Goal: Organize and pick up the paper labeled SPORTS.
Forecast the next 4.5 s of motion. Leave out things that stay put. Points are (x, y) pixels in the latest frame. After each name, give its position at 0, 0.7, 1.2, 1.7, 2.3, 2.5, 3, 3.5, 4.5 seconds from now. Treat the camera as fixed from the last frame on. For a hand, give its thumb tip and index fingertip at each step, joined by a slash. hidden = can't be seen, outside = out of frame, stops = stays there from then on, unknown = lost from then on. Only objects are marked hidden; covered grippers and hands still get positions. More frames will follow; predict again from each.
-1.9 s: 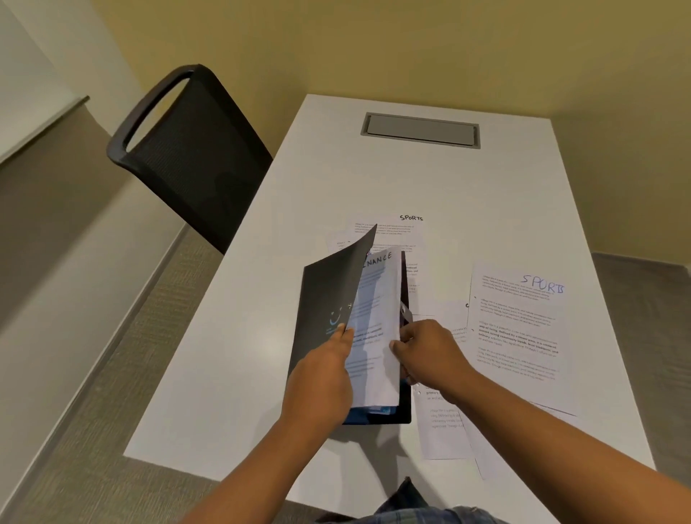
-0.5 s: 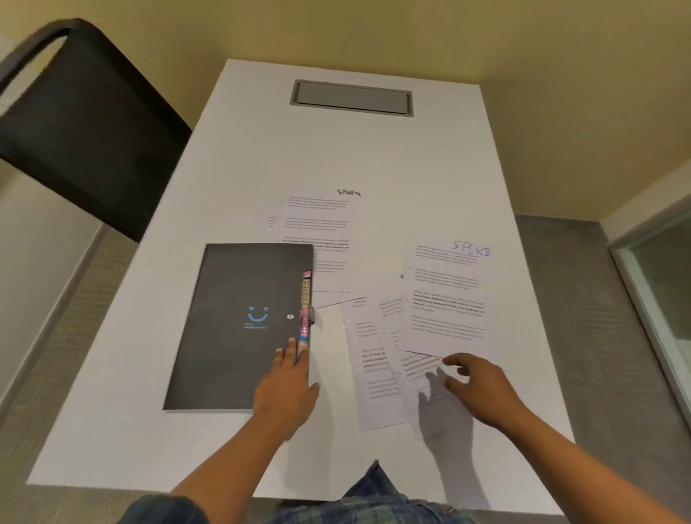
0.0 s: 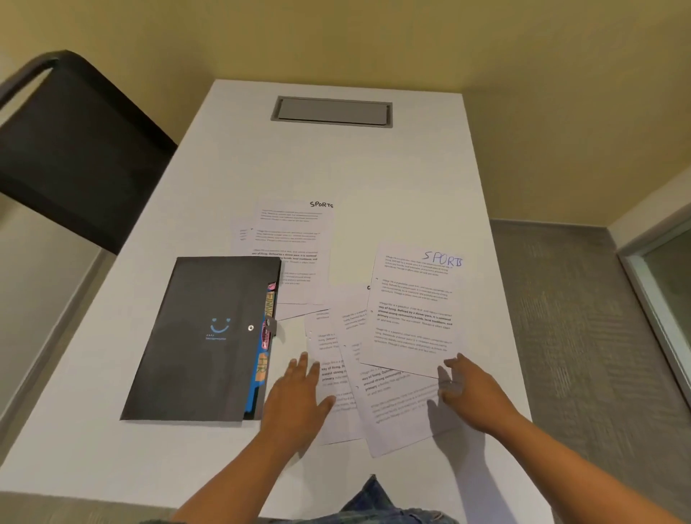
stack of papers labeled SPORTS: (412, 313) (416, 311) (435, 325) (435, 325) (404, 357) (405, 363) (415, 353) (420, 333) (403, 321)
left hand: (336, 391)/(317, 353) (371, 373)/(346, 363) (372, 368)/(323, 359) (358, 357)/(360, 349) (352, 334)/(353, 328) (353, 337)/(353, 332) (343, 326)/(347, 321) (313, 316)/(319, 305) (360, 327)/(355, 305)
right hand: (441, 388)/(446, 362) (427, 338)/(471, 329) (462, 361)/(468, 362) (465, 363)/(461, 357) (462, 349)/(458, 353) (460, 350)/(462, 344) (465, 350)/(461, 349) (480, 333)/(476, 326) (429, 336)/(434, 315)

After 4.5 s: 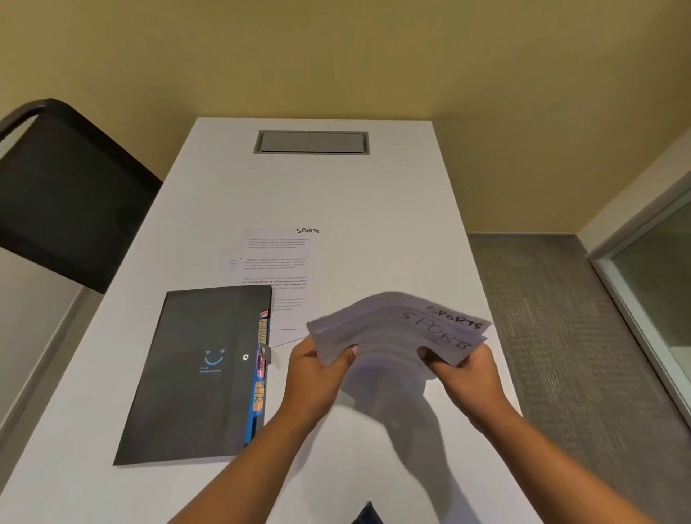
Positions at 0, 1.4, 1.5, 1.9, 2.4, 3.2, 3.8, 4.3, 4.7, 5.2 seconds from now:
stack of papers labeled SPORTS: (395, 337) (393, 330) (390, 333) (397, 329) (406, 333) (404, 339) (409, 323) (390, 274) (383, 303) (397, 304)
sheets with black SPORTS label: (278, 276) (271, 260) (269, 261) (298, 272) (320, 283) (320, 274) (308, 265) (289, 244) (285, 269) (298, 277)
left hand: (355, 346)/(349, 325) (308, 360)/(298, 322) (308, 360)/(300, 323) (330, 348)/(332, 349) (310, 322)/(272, 316) (315, 311)/(277, 308) (299, 299)/(305, 306) (326, 315)/(321, 304) (315, 310)/(314, 295) (306, 300)/(307, 295)
right hand: (420, 350)/(423, 330) (435, 337)/(426, 331) (433, 338)/(424, 333) (438, 338)/(429, 332) (451, 344)/(442, 337) (449, 348)/(440, 341) (451, 337)/(443, 328) (423, 287)/(422, 281) (419, 315)/(418, 299) (431, 307)/(431, 306)

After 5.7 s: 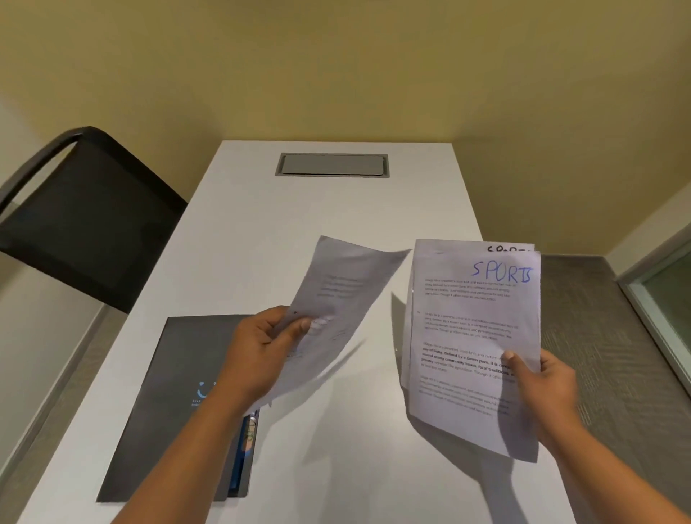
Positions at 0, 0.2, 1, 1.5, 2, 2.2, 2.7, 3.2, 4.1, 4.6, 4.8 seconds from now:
stack of papers labeled SPORTS: (473, 346) (469, 352) (401, 352) (402, 330) (407, 343) (396, 343) (391, 351) (356, 347) (343, 378) (350, 387) (367, 380)
sheets with black SPORTS label: (329, 313) (401, 313) hidden hidden hidden hidden hidden hidden hidden hidden hidden
left hand: (308, 320)/(316, 317) (340, 327)/(354, 321) (350, 330)/(348, 320) (364, 342)/(351, 322) (365, 326)/(371, 317) (369, 330)/(365, 315) (361, 355)/(356, 345) (313, 351)/(314, 337) (305, 395)/(305, 383) (315, 396)/(313, 387) (331, 389)/(332, 376)
right hand: (505, 354)/(507, 352) (500, 341)/(499, 338) (469, 333)/(443, 339) (435, 342)/(438, 325) (439, 329)/(446, 323) (425, 337)/(431, 320) (413, 362)/(413, 339) (411, 372)/(405, 369) (363, 411)/(362, 396) (382, 409)/(377, 389) (404, 410)/(394, 399)

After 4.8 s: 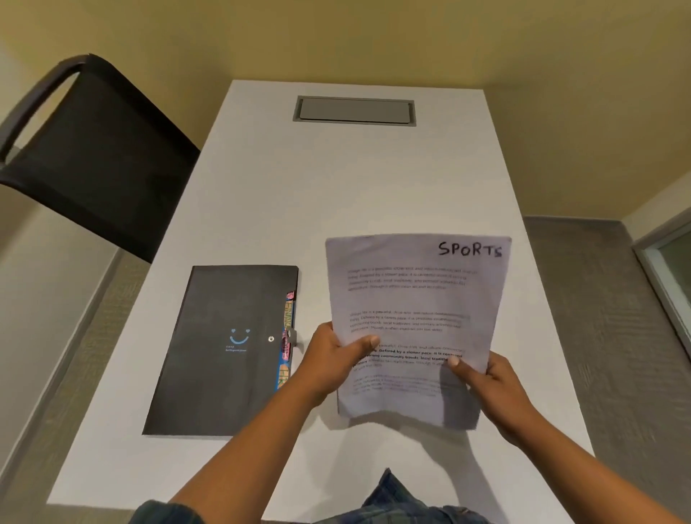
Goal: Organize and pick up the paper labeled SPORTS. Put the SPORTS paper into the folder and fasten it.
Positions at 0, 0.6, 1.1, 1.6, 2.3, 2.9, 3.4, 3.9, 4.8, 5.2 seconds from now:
black folder with smiley face: (227, 345) (229, 346) (221, 342) (236, 338) (219, 339) (324, 322) (390, 318) (383, 313) (393, 320) (394, 317)
stack of papers labeled SPORTS: (411, 328) (454, 320) (461, 315) (460, 303) (456, 313) (488, 283) (505, 283) (455, 303) (423, 316) (420, 319)
left hand: (377, 336)/(375, 324) (288, 361)/(269, 358) (280, 387)/(261, 360) (306, 355)/(286, 344) (265, 383)/(241, 346) (302, 330)/(302, 337) (388, 327)/(387, 339) (402, 325)/(399, 337) (412, 332)/(399, 325) (421, 329)/(404, 318)
right hand: (450, 358)/(438, 347) (486, 342)/(477, 339) (491, 337)/(482, 333) (491, 320)/(484, 317) (488, 328)/(479, 330) (532, 313)/(514, 301) (545, 302)/(528, 300) (487, 319)/(471, 322) (433, 329)/(449, 331) (437, 331)/(446, 334)

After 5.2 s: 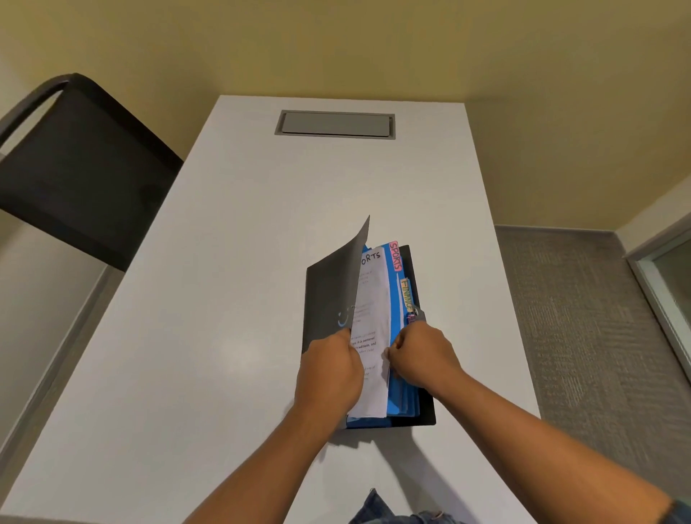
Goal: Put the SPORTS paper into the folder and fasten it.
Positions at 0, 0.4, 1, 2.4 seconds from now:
black folder with smiley face: (351, 330) (349, 335) (355, 329) (357, 313)
stack of papers labeled SPORTS: (371, 333) (378, 339) (392, 331) hidden
left hand: (366, 343)/(353, 331) (375, 348)/(362, 339) (395, 344)/(380, 330) (369, 352)/(342, 303)
right hand: (388, 345)/(399, 348) (399, 344)/(407, 358) (427, 318)/(425, 327) (393, 304)/(415, 307)

